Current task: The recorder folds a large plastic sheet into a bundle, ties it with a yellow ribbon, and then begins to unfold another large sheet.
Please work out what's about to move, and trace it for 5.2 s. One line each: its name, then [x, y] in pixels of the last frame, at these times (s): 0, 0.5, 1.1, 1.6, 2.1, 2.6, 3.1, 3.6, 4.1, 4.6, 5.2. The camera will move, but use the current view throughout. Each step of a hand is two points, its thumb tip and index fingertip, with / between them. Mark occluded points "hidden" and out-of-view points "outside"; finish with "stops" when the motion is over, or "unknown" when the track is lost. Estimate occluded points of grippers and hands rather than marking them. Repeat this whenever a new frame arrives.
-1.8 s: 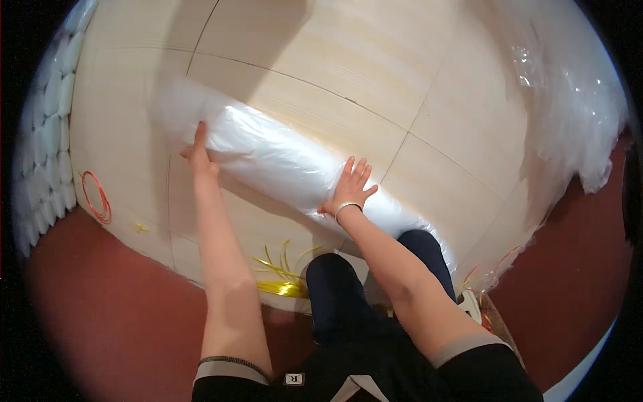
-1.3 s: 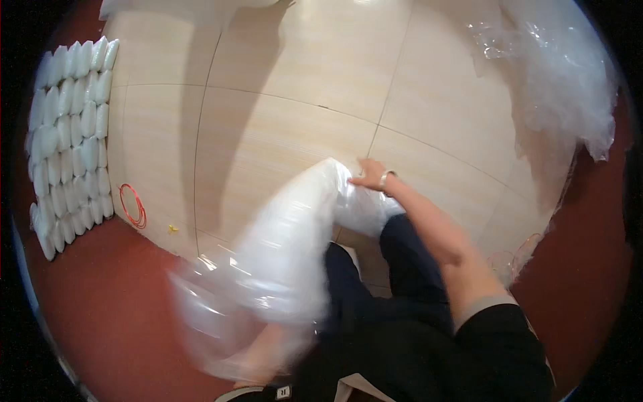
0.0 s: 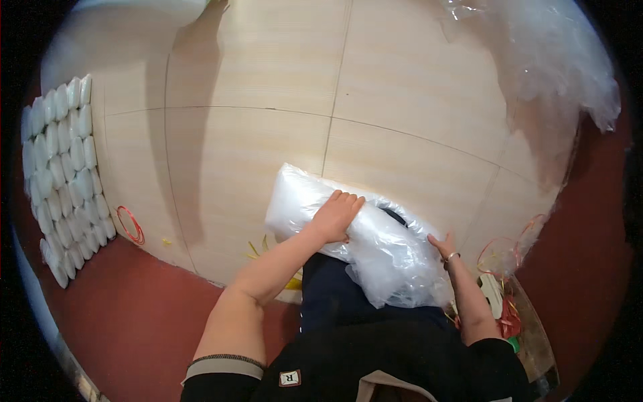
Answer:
folded plastic sheet bundle: [357, 231] [354, 220] [312, 171] [315, 167] [286, 170] [294, 160] [293, 156] [280, 160] [282, 160] [250, 164] [250, 164]
left hand: [348, 238]/[363, 200] [326, 244]/[324, 203] [307, 203]/[269, 178] [306, 200]/[270, 178] [308, 197]/[281, 182] [308, 191]/[275, 204] [308, 194]/[278, 202] [236, 178]/[228, 174] [261, 125]/[246, 109] [192, 165]/[199, 154] [291, 255]/[287, 253]
right hand: [429, 236]/[444, 227] [422, 198]/[429, 192] [314, 94]/[327, 76] [322, 172]/[343, 142] [266, 162]/[278, 124] [285, 151]/[280, 121] [290, 147]/[282, 118] [288, 120]/[268, 106] [269, 135]/[254, 122] [239, 181]/[227, 169] [241, 208]/[227, 213]

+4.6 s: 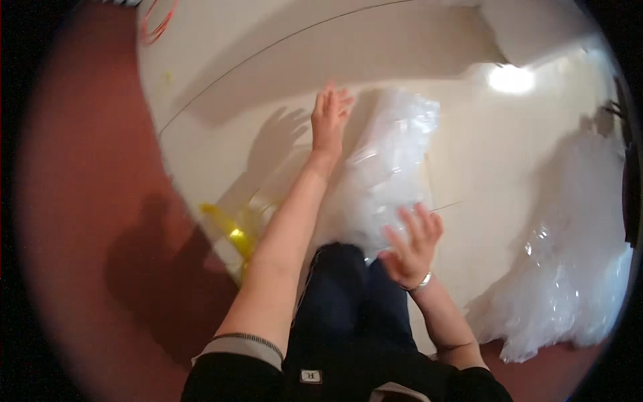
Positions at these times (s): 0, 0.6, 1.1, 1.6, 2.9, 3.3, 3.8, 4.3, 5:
single yellow ribbon: hidden [267, 207] [290, 204] [377, 132] [414, 171] [312, 223] [352, 228] [351, 228] [360, 227]
bunch of yellow ribbons: [239, 239] [239, 239] [270, 225] [210, 236] [244, 269] stops
left hand: [333, 92]/[344, 89] [271, 230]/[269, 224] [295, 243]/[294, 238] [241, 188]/[237, 176] [316, 160]/[314, 159] [307, 241]/[309, 242] [406, 241]/[410, 237] [390, 237]/[390, 237] [390, 242]/[393, 242]
right hand: [408, 226]/[413, 206] [362, 225]/[351, 217] [317, 246]/[310, 242] [430, 132]/[427, 134] [415, 181]/[412, 187] [383, 234]/[390, 237] [399, 229]/[397, 234] [399, 241]/[398, 244] [404, 224]/[397, 235]

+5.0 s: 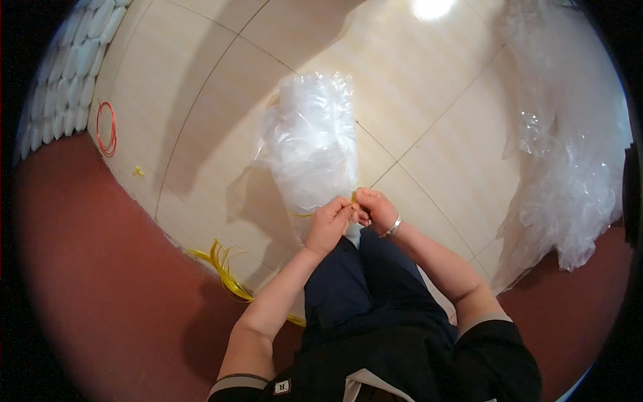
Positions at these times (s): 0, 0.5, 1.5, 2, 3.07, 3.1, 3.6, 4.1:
single yellow ribbon: [316, 212] [330, 199] [329, 209] [330, 200] [361, 191] [361, 192] [368, 195] [365, 191]
left hand: [350, 213]/[354, 212] [307, 214]/[302, 217] [325, 198]/[329, 208] [317, 210]/[323, 220] [408, 214]/[410, 207] [402, 214]/[407, 204] [360, 199]/[359, 197] [355, 198]/[357, 197]
right hand: [358, 191]/[358, 204] [367, 167]/[369, 176] [342, 214]/[343, 213] [350, 192]/[348, 191] [368, 194]/[371, 200] [372, 191]/[373, 199] [384, 185]/[379, 197] [360, 194]/[359, 188]

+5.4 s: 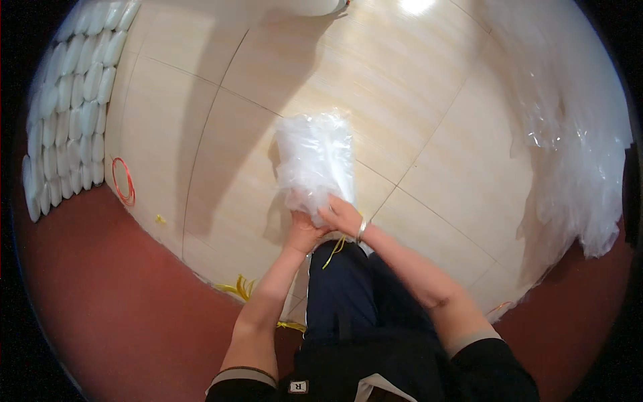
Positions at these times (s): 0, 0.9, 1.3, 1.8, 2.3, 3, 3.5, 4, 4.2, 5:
folded plastic sheet bundle: [316, 176] [326, 175] [328, 176] [333, 206] [405, 220] hidden hidden hidden hidden [30, 151]
single yellow ribbon: [338, 246] [338, 246] [338, 246] [338, 246] [424, 306] hidden hidden hidden hidden hidden
left hand: [339, 226]/[318, 193] [359, 196]/[346, 175] [356, 189]/[347, 177] [346, 183]/[333, 169] [402, 319]/[391, 313] unknown
right hand: [329, 209]/[331, 194] [331, 141]/[356, 137] [334, 141]/[353, 139] [350, 125]/[354, 134] [429, 231]/[416, 236] unknown

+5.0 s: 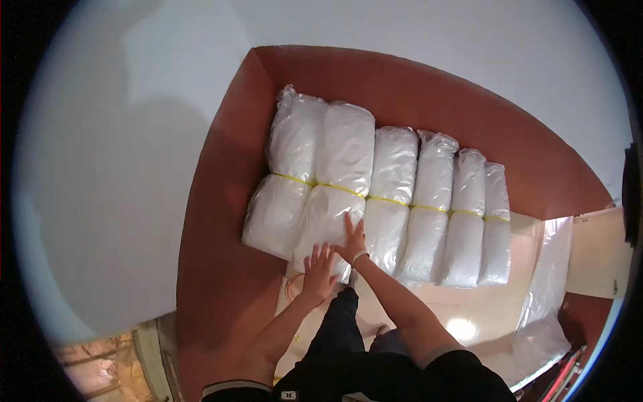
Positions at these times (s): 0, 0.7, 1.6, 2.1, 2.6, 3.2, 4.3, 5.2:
folded plastic sheet bundle: [337, 186] [372, 176] hidden hidden hidden hidden hidden outside
left hand: [329, 271]/[329, 249] [321, 272]/[335, 244] [366, 348]/[373, 341] [437, 388]/[436, 383] outside outside outside unknown
right hand: [329, 248]/[345, 212] [336, 234]/[347, 200] outside outside outside outside outside unknown

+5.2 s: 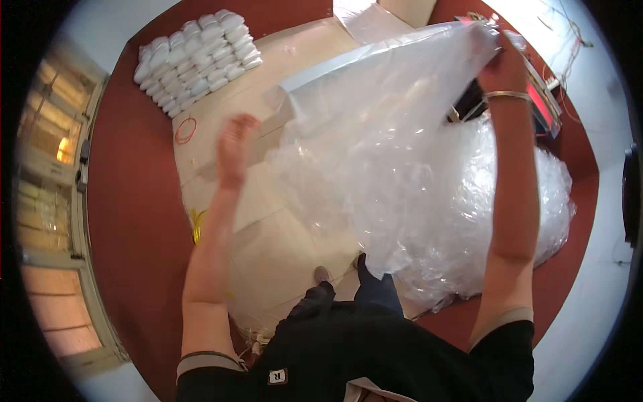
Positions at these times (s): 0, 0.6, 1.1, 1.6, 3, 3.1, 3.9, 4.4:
large loose clear plastic sheet: [387, 151] [382, 188] [379, 205] [374, 221] [286, 280] [283, 277] [214, 353] [200, 278]
left hand: [250, 124]/[254, 121] [350, 256]/[343, 258] [228, 278]/[229, 284] [370, 234]/[369, 232] unknown

